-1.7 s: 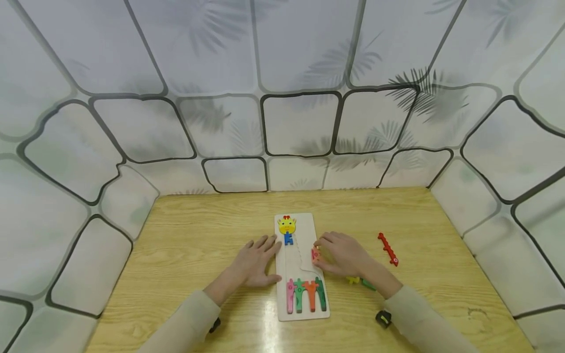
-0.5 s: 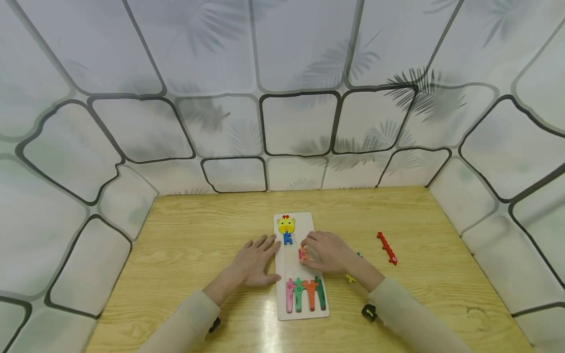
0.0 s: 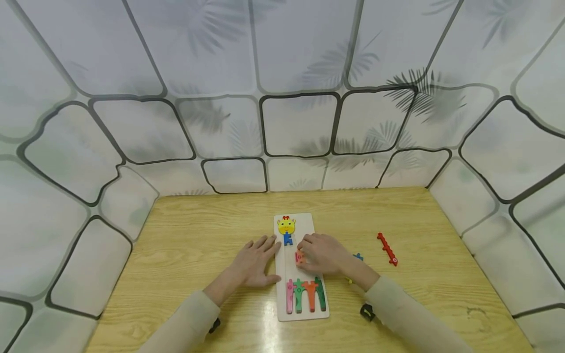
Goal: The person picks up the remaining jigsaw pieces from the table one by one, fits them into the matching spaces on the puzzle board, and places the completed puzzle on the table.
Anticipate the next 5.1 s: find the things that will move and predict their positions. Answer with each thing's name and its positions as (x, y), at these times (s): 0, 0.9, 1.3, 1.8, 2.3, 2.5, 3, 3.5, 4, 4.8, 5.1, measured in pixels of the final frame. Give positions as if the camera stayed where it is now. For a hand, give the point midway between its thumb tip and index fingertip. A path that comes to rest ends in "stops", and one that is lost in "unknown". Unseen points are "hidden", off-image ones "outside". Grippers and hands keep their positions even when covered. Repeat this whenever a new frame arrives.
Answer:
pink jigsaw piece: (299, 257) (294, 255) (293, 252) stops
right hand: (297, 257) (293, 254) (291, 251) (289, 249) (287, 248) (287, 248) (286, 248) (286, 248) (286, 248) (289, 248) (291, 247)

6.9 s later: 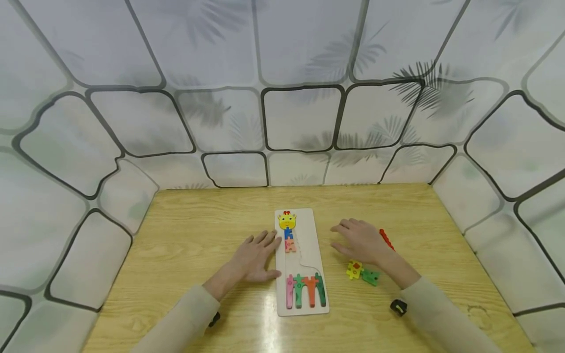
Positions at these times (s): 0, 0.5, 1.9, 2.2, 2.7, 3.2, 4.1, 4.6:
right hand: (331, 238) (343, 237) (373, 230) (375, 232) (373, 241) (369, 253) (366, 276) (367, 280)

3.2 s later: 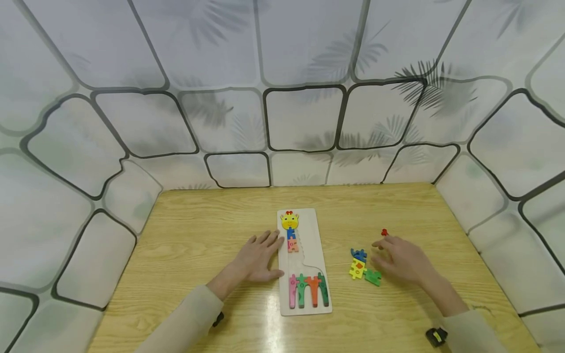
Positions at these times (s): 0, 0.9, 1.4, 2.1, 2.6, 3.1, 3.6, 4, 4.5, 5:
wide green jigsaw piece: (373, 277) (373, 276) (373, 278) (374, 282) (375, 284) (375, 286) (373, 286) (371, 286) (365, 285) (357, 283)
right hand: (372, 253) (368, 276) (370, 280) (371, 285) (373, 285) (374, 288) (373, 289) (371, 289) (365, 288) (358, 286)

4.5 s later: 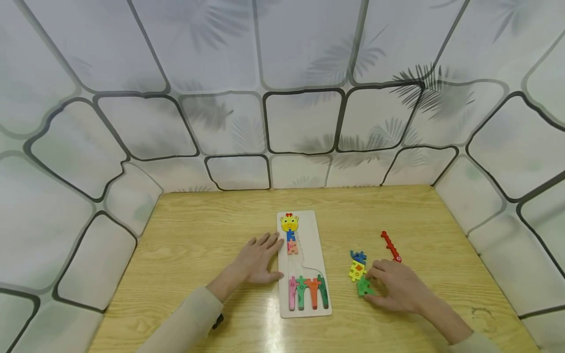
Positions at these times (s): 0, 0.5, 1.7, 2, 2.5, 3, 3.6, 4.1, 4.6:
wide green jigsaw piece: (365, 286) (356, 285) (336, 277) (330, 275) (323, 273) (316, 269) (309, 266) (305, 265) (301, 263)
right hand: (364, 290) (357, 287) (337, 278) (331, 277) (324, 274) (317, 271) (311, 268) (306, 266) (301, 265)

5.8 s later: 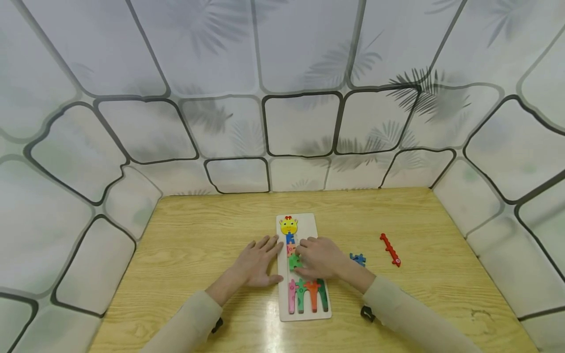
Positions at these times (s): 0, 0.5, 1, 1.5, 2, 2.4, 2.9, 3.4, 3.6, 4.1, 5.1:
right hand: (295, 263) (295, 262) (294, 263) (293, 262) (293, 261) (293, 261) (294, 261) (296, 262) (298, 262) (306, 262) (326, 255)

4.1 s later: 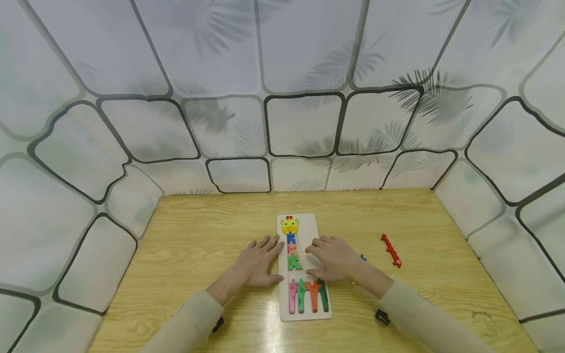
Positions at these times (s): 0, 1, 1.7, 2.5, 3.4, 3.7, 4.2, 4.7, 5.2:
right hand: (307, 262) (327, 255) (344, 252) (365, 247) (381, 240) stops

